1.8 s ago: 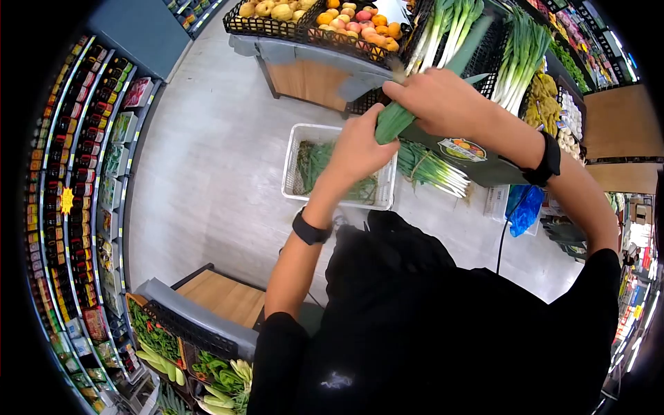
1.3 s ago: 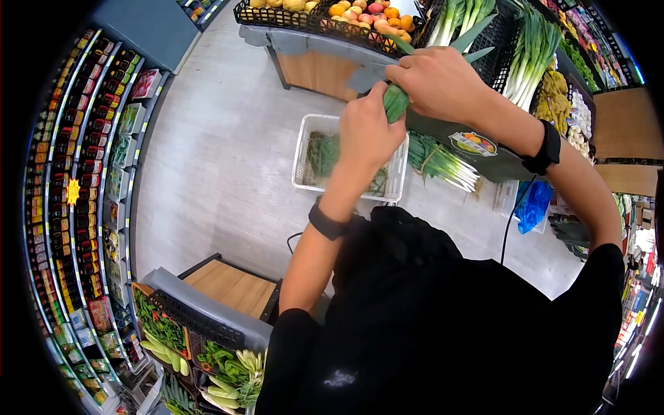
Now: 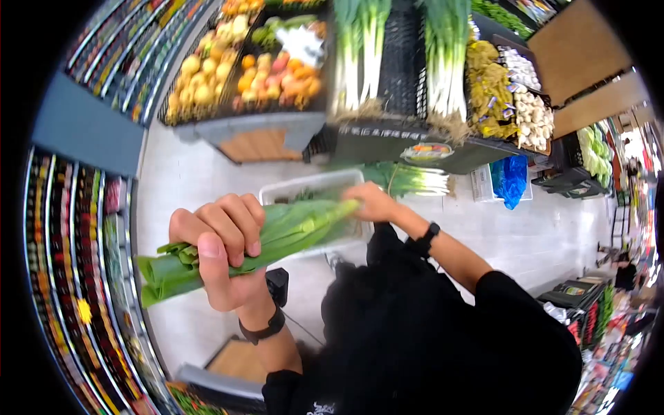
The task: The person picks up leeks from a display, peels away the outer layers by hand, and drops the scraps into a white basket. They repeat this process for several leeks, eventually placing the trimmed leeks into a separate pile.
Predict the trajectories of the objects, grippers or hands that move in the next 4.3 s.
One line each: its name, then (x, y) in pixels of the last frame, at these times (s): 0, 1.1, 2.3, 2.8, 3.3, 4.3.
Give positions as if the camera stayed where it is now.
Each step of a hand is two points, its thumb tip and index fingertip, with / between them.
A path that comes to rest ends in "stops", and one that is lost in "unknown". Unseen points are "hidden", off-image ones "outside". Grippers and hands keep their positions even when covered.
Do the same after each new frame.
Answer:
leek with green leaves: (285, 230) (442, 32) (443, 43) hidden hidden hidden
leek with green leaves: hidden (371, 38) (391, 62) (383, 144) (355, 236) (283, 280)
left hand: (210, 234)/(217, 253) (378, 67)/(365, 62) (410, 37)/(394, 36) (387, 151)/(378, 141) (366, 243)/(370, 228) (309, 284)/(299, 281)
right hand: (346, 214)/(344, 203) (440, 70)/(444, 61) (372, 108)/(378, 99) (405, 157)/(399, 122) (377, 211)/(369, 205) (357, 206)/(369, 195)

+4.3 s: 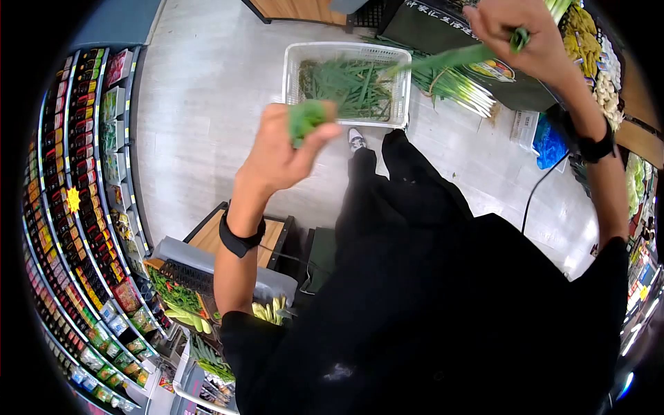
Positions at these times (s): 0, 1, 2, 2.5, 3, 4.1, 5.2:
leek with green leaves: (310, 116) outside hidden hidden hidden hidden hidden
leek with green leaves: outside outside outside outside (429, 9) (326, 96) hidden
right hand: (468, 46)/(490, 41) (521, 68)/(522, 67) outside outside outside (442, 49)/outside (413, 106)/(397, 48)

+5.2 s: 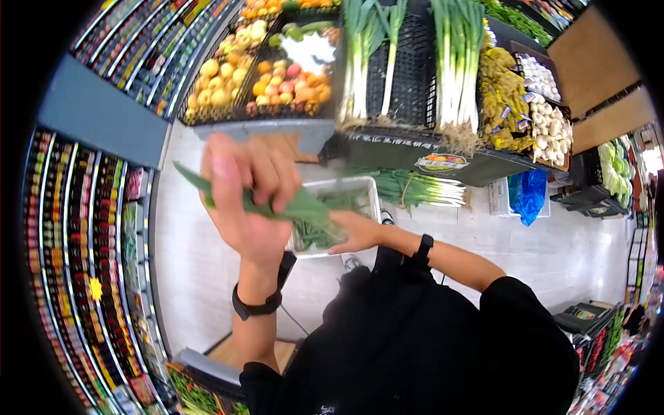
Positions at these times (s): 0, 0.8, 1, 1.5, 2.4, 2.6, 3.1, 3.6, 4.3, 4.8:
leek with green leaves: (288, 206) (460, 41) (452, 44) (453, 57) hidden hidden hidden hidden hidden hidden
leek with green leaves: (392, 54) (392, 54) (384, 58) (391, 55) (355, 193) (340, 218) (339, 232) (321, 234) (251, 283) (333, 138)
left hand: (218, 153)/(242, 175) (391, 62)/(385, 61) (391, 93)/(380, 89) (400, 84)/(400, 89) (318, 277)/(315, 271) (340, 242)/(336, 224) (347, 248)/(348, 236) (324, 239)/(325, 242) (240, 274)/(239, 264) (228, 81)/(257, 53)
right hand: (333, 253)/(316, 216) (455, 62)/(460, 64) (448, 72)/(455, 67) (461, 86)/(459, 84) (398, 92)/(398, 105) (363, 126)/(366, 147) (342, 150)/(340, 165) (317, 151)/(322, 178) (310, 233)/(302, 206) (401, 204)/(405, 196)

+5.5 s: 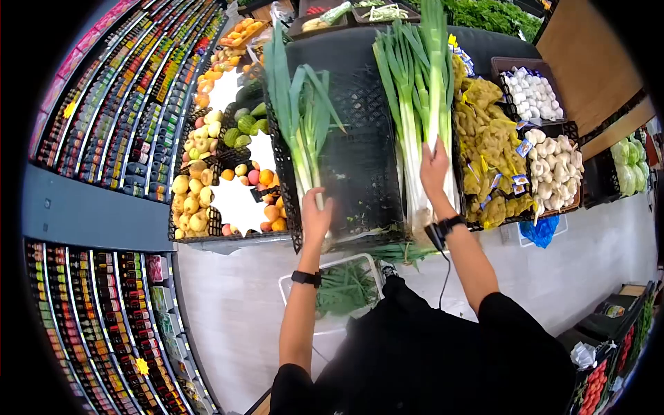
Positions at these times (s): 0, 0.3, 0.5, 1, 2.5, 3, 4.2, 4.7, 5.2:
leek with green leaves: (436, 99) (427, 117) (427, 118) (425, 133) hidden hidden hidden hidden hidden
leek with green leaves: (302, 158) (302, 158) (302, 156) (317, 170) (301, 373) (311, 371) (269, 376) (286, 392) (274, 401)
bunch of green leek leaf tops: hidden hidden hidden hidden hidden hidden (256, 324) (291, 279) (287, 332)
left hand: (330, 197)/(321, 187) (326, 208)/(318, 194) (320, 207)/(312, 192) (343, 220)/(335, 216) (306, 400)/(273, 363) (314, 382)/(310, 371) (282, 366)/(282, 366) (281, 392)/(279, 390) (285, 396)/(278, 394)
right hand: (426, 141)/(435, 134) (412, 162)/(425, 146) (412, 169)/(423, 153) (392, 200)/(393, 191) (286, 365)/(283, 363) (279, 379)/(279, 352) (257, 333)/(268, 342) (292, 290)/(303, 289) (303, 332)/(294, 321)

